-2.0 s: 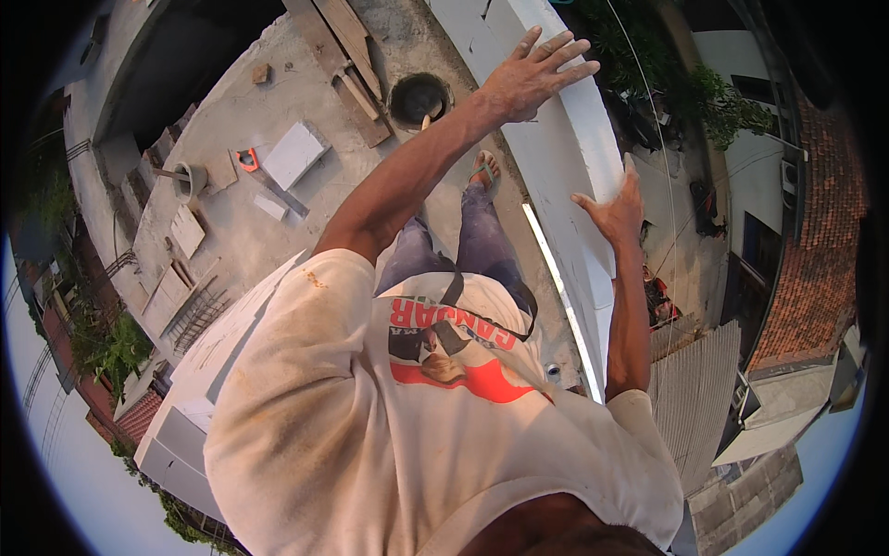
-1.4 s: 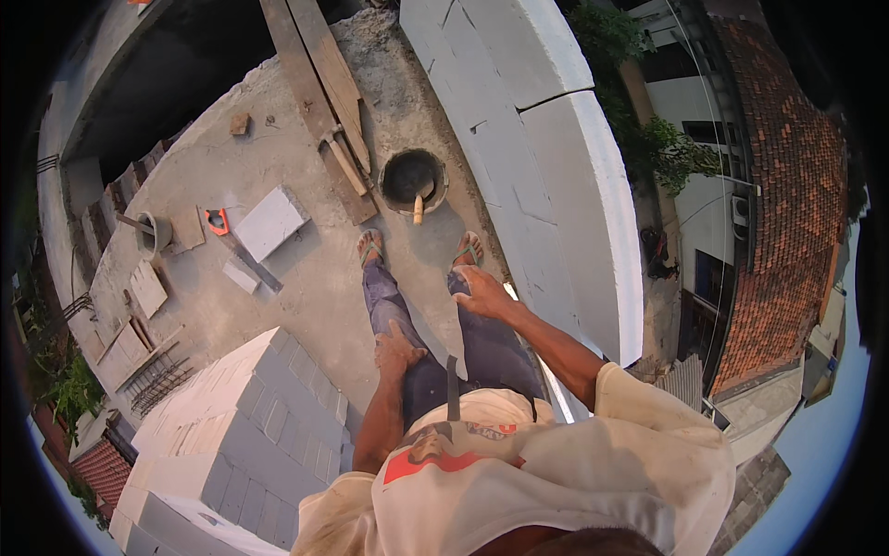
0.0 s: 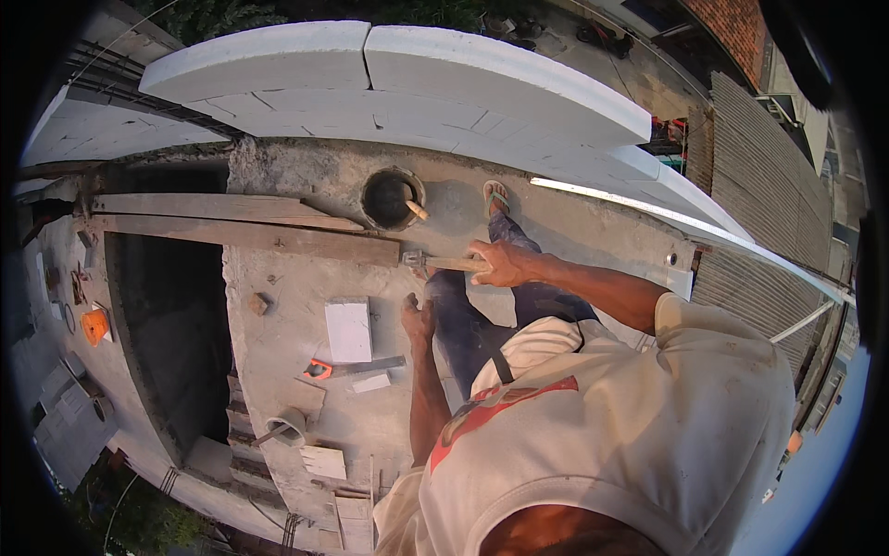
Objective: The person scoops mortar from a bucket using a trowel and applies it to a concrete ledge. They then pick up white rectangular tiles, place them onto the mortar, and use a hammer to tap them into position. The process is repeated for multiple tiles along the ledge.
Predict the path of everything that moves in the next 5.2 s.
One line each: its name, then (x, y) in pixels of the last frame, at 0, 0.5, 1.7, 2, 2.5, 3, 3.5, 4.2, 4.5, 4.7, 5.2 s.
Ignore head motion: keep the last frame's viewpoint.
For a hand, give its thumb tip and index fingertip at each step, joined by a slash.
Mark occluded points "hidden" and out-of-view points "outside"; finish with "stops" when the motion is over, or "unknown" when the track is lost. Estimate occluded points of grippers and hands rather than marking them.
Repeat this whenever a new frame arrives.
claw hammer with wooden handle: (439, 263) (648, 206) (654, 167) (661, 170) (694, 143) (690, 131) (657, 139) (607, 88) (599, 93) (570, 60) (546, 75)
left hand: (429, 297)/(410, 293) (527, 109)/(558, 69) (517, 91)/(547, 74) (522, 100)/(552, 72) (513, 109)/(543, 74) (515, 106)/(544, 75) (516, 106)/(536, 72) (462, 85)/(446, 49) (441, 70)/(409, 43) (396, 66)/(345, 56) (399, 71)/(351, 58)
right hand: (477, 283)/(472, 258) (616, 215)/(617, 202) (629, 177)/(625, 169) (637, 185)/(633, 170) (667, 186)/(679, 160) (667, 173)/(675, 143) (651, 178)/(651, 144) (615, 127)/(607, 93) (609, 128)/(597, 97) (586, 107)/(577, 72) (569, 109)/(552, 76)

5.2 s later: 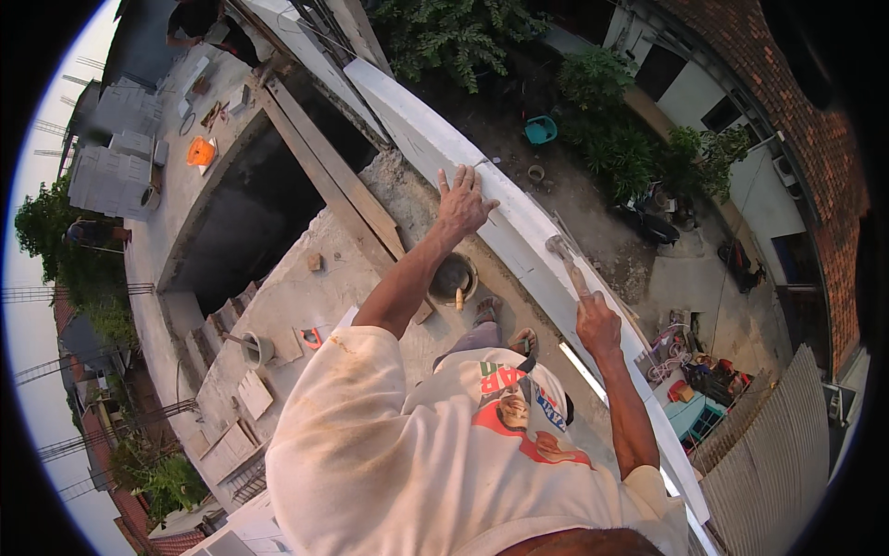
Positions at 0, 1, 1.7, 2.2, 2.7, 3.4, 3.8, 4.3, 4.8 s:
claw hammer with wooden handle: (572, 271) (654, 424) (631, 408) stops
dark mortar bucket: (450, 278) (450, 278) (450, 278) (450, 278) (450, 278) (370, 308) (342, 294) (345, 254) (317, 267)
trowel with wooden handle: (460, 293) (460, 293) (460, 293) (460, 293) (464, 286) (405, 302) (371, 322) (372, 258) (371, 78)
left hand: (493, 203)/(473, 172) (467, 357)/(454, 365) (447, 410)/(435, 395) (435, 397)/(416, 386) (430, 297)/(446, 303) (335, 302)/(362, 305) (304, 276)/(331, 288) (299, 263)/(332, 264) (276, 295)/(309, 289)
right hand: (580, 306)/(581, 275) (622, 409)/(622, 425) (585, 406)/(582, 408) (468, 318)/(484, 308) (462, 289)/(473, 289) (429, 319)/(427, 313) (388, 339)/(399, 331) (385, 276)/(400, 285) (380, 98)/(387, 101)

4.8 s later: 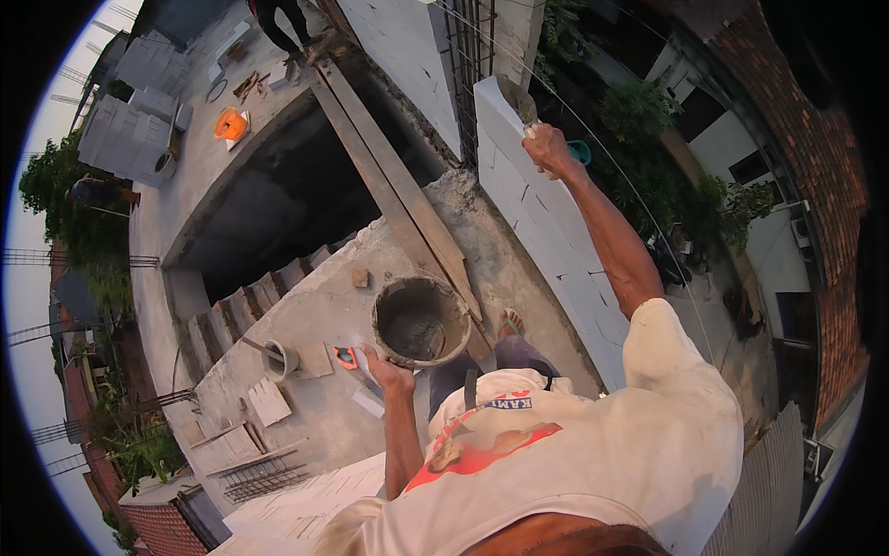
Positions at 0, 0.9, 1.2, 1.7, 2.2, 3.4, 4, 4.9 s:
dark mortar bucket: (420, 321) (357, 294) (354, 281) (381, 255) (403, 221) (366, 264) (402, 246) (389, 254)
trowel with wooden handle: (525, 114) (518, 112) (525, 136) (434, 257) (432, 263) (574, 182) (451, 255) (510, 215)
left hand: (360, 343)/(392, 334) (307, 316)/(338, 311) (302, 298)/(335, 297) (330, 236)/(359, 248) (353, 184)/(386, 198) (316, 262)/(347, 268) (354, 208)/(381, 226) (341, 239)/(361, 258)
right hand: (530, 141)/(533, 146) (514, 139)/(521, 133) (512, 175)/(527, 156) (452, 280)/(454, 262) (451, 286)/(451, 276) (571, 219)/(578, 195) (456, 285)/(461, 272) (511, 252)/(509, 248)

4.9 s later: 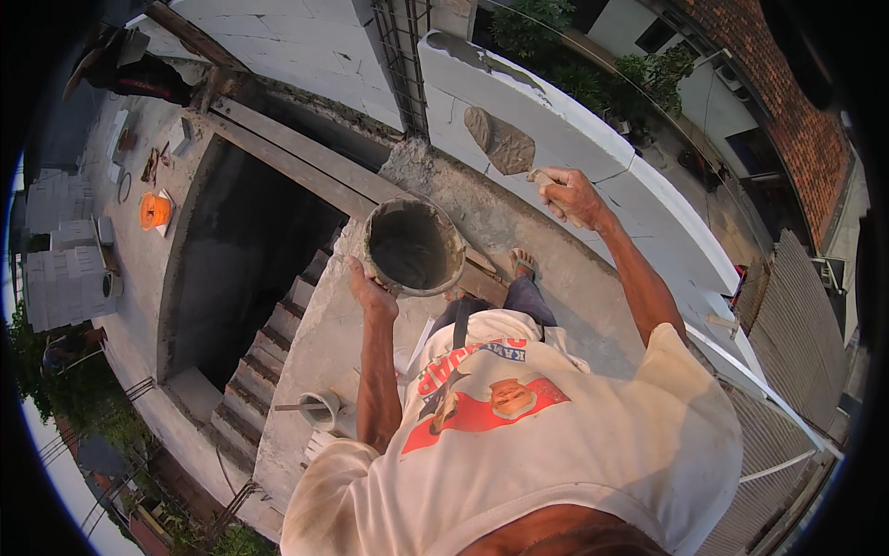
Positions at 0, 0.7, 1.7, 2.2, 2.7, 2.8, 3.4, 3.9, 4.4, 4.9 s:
dark mortar bucket: (413, 247) (402, 272) (429, 240) stops
trowel with wooden handle: (517, 157) (593, 150) (443, 230) (447, 239) stops
white rectangular cut block: (420, 347) (420, 347) (420, 347) (420, 347) (418, 322) (420, 332) (420, 338) (398, 339) (384, 357) (342, 351)
left hand: (347, 258)/(379, 267) (343, 292)/(376, 284) (410, 276)/(427, 262) (451, 348)/(469, 356) (437, 343)/(446, 337) (439, 351)/(445, 346) (430, 363)/(441, 360) (411, 358)/(420, 358) (442, 367)/(440, 357) (428, 335)/(415, 304)
right hand: (541, 191)/(532, 188) (599, 192)/(602, 164) (457, 239)/(462, 236) (534, 281)/(531, 274) (532, 277)/(530, 269) (532, 287)/(531, 278) (531, 290)/(531, 283) (528, 284)/(527, 277) (443, 304)/(419, 272) (460, 308)/(427, 245)

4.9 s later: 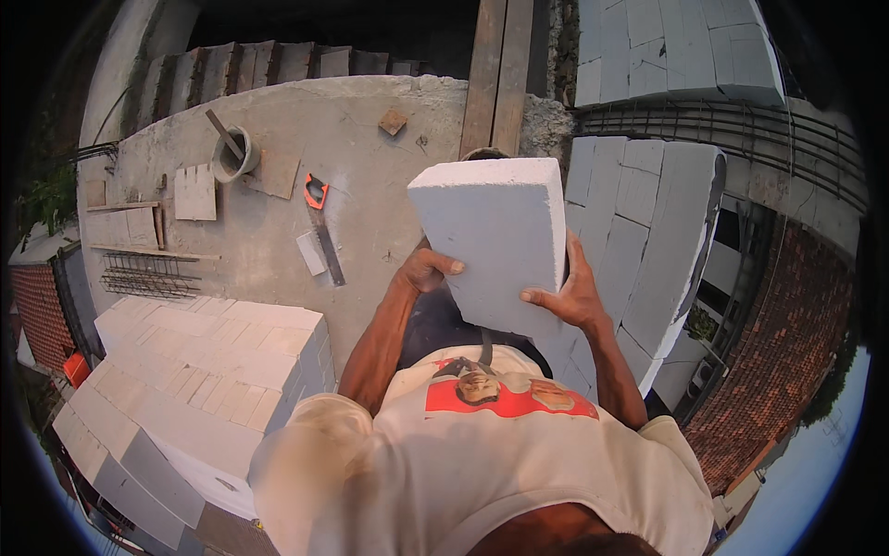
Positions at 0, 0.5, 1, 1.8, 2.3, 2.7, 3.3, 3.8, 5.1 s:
white rectangular cut block: (493, 243) (565, 241) (585, 250) (789, 357) (769, 275) (761, 237) (750, 227) (748, 229) (740, 231)
left hand: (460, 267)/(473, 227) (530, 252)/(566, 215) (536, 268)/(590, 237) (442, 228)/(434, 227) (498, 224)/(485, 215) (477, 238)/(471, 242) (474, 239)/(471, 243) (475, 239)/(470, 240) (465, 267)/(453, 253)
right hand: (522, 298)/(556, 223) (560, 298)/(647, 247) (548, 302)/(609, 253) (765, 374)/(799, 363) (752, 294)/(777, 271) (748, 248)/(772, 233) (740, 239)/(763, 226) (735, 235)/(760, 220) (545, 349)/(540, 352)

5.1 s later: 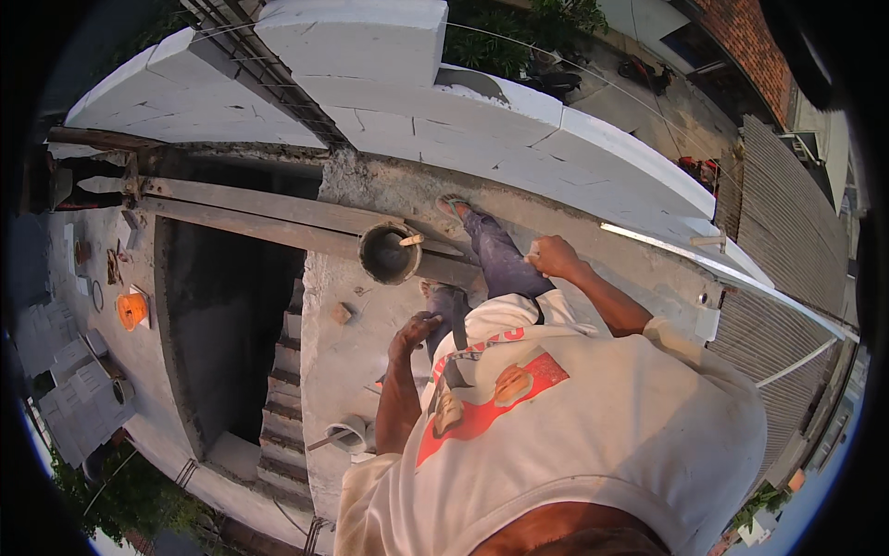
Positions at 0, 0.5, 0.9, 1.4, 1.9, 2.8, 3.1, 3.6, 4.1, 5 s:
claw hammer with wooden handle: (710, 240) (710, 240) (708, 236) (713, 237) (708, 253) (681, 151) outside outside outside outside
left hand: (438, 319)/(432, 318) (465, 326)/(450, 322) (504, 326)/(487, 321) (514, 315)/(498, 313) (498, 286)/(477, 285) (366, 80)/(308, 50) (384, 74)/(327, 30) (390, 66)/(333, 33) (384, 72)/(335, 36) (385, 45)/(328, 63)
right hand: (526, 260)/(533, 260) (587, 274)/(592, 289) (692, 231)/(688, 247) (681, 245)/(683, 241) (701, 238)/(691, 246) (663, 208)/(645, 168) (637, 53)/(623, 5) (509, 27)/(496, 12) (516, 43)/(482, 13) (415, 13)/outside

